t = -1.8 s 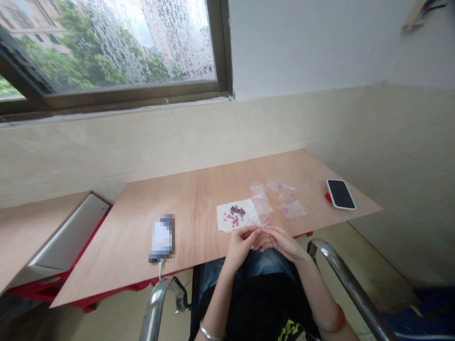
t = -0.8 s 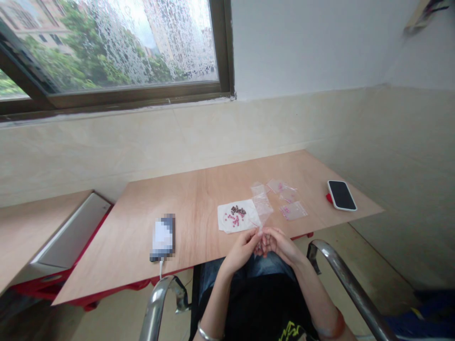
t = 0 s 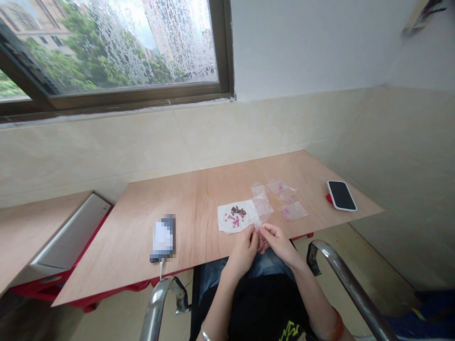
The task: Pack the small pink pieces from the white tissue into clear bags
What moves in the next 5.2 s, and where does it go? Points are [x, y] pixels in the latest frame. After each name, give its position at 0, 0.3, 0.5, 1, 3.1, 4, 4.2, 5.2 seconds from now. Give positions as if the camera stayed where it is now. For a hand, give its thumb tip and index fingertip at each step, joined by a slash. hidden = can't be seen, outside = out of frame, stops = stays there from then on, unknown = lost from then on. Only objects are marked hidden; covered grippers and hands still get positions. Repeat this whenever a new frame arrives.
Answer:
small clear plastic bag: [259, 233] [259, 234] [260, 233] [262, 230] hidden [262, 209] [263, 210] [268, 214]
left hand: [259, 230]/[258, 243] [258, 231]/[257, 242] [259, 231]/[259, 242] [257, 231]/[257, 240] [244, 225]/[252, 218] [231, 232]/[235, 225] stops

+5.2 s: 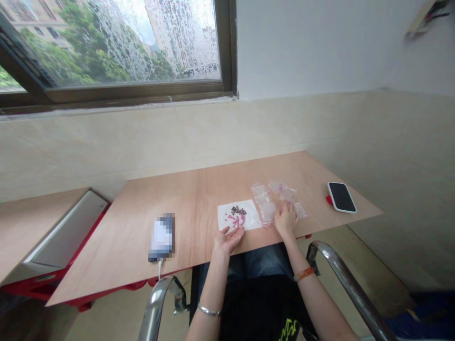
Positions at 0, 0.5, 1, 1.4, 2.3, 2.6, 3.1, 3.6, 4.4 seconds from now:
small clear plastic bag: [296, 211] [297, 214] [280, 204] [257, 220] [250, 248] [250, 249] [248, 245] stops
left hand: [231, 229]/[237, 227] [231, 228]/[238, 224] [245, 222]/[249, 221] [244, 221]/[247, 230] [253, 239]/[254, 250] [251, 235]/[253, 249] [253, 227]/[250, 246] [253, 226]/[250, 242] [251, 228]/[251, 235]
right hand: [281, 209]/[285, 202] [291, 213]/[290, 211] [287, 203]/[287, 200] [266, 217]/[266, 215] [249, 238]/[249, 247] [252, 235]/[251, 245] [251, 236]/[246, 243] [250, 237]/[247, 244] [251, 240]/[244, 243]

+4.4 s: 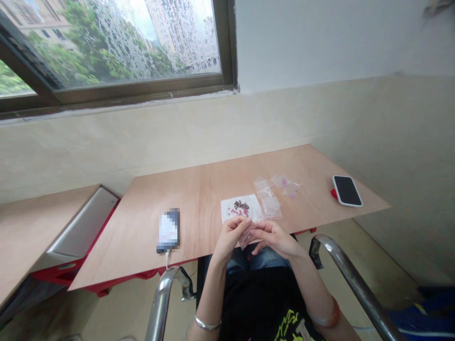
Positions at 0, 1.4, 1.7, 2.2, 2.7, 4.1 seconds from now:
small clear plastic bag: [247, 236] [251, 234] [249, 244] [249, 234] [252, 228] [256, 214]
left hand: [251, 221]/[252, 228] [254, 226]/[251, 232] [255, 231]/[253, 244] [250, 222]/[248, 236] [246, 220]/[245, 232] [243, 221]/[246, 218]
right hand: [251, 232]/[244, 235] [252, 225]/[252, 233] [250, 230]/[254, 241] [250, 223]/[254, 237] [251, 226]/[256, 237] [262, 202]/[261, 200]

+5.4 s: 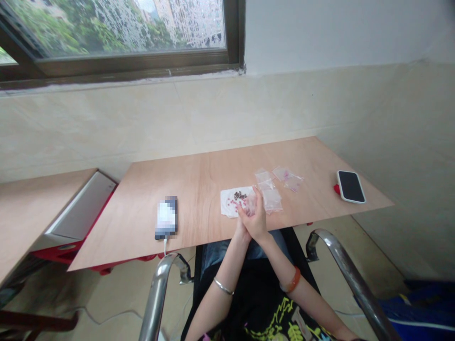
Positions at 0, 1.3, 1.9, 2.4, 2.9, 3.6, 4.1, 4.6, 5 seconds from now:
small clear plastic bag: [250, 205] [264, 208] [272, 191] [271, 196] [271, 196] [271, 196] [271, 196] hidden hidden
small clear plastic bag: [293, 184] [293, 184] [293, 184] [293, 187] [296, 206] [251, 205] [255, 209] [260, 201] [262, 193]
left hand: [243, 200]/[253, 193] [244, 197]/[242, 198] [263, 220]/[260, 228] [261, 244]/[255, 240] [264, 249]/[263, 251] [249, 207]/[247, 204] [246, 212]/[251, 204] [251, 201]/[257, 195] [258, 189]/[259, 190]
right hand: [241, 206]/[254, 188] [267, 201]/[266, 199] [270, 190]/[275, 187] [272, 194]/[285, 186] [292, 206]/[293, 202] [258, 203]/[256, 213] [258, 205]/[254, 208] [261, 195]/[256, 197] [257, 185]/[255, 190]

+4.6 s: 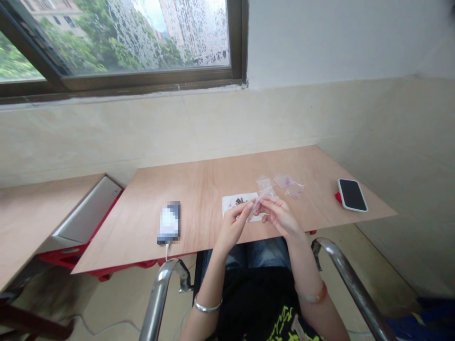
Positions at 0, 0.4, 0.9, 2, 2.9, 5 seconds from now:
small clear plastic bag: [258, 205] [258, 197] [252, 201] [257, 207] [269, 199] [274, 203]
left hand: [252, 206]/[258, 201] [258, 195]/[260, 196] [251, 198]/[253, 203] [254, 217]/[266, 215] [247, 214]/[251, 208] [239, 205]/[239, 203]
right hand: [261, 201]/[257, 203] [258, 191]/[256, 196] [252, 195]/[250, 202] [260, 193]/[252, 199] [257, 199]/[286, 190] [288, 183]/[285, 186]

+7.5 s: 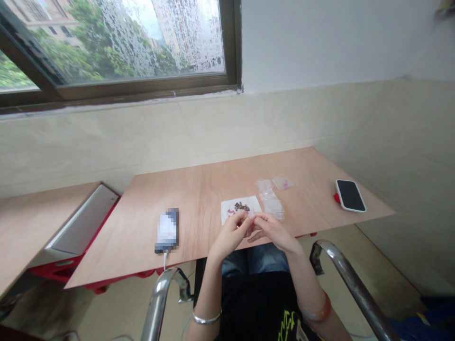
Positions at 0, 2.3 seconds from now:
left hand: [253, 216]/[250, 229] [246, 207]/[254, 203]

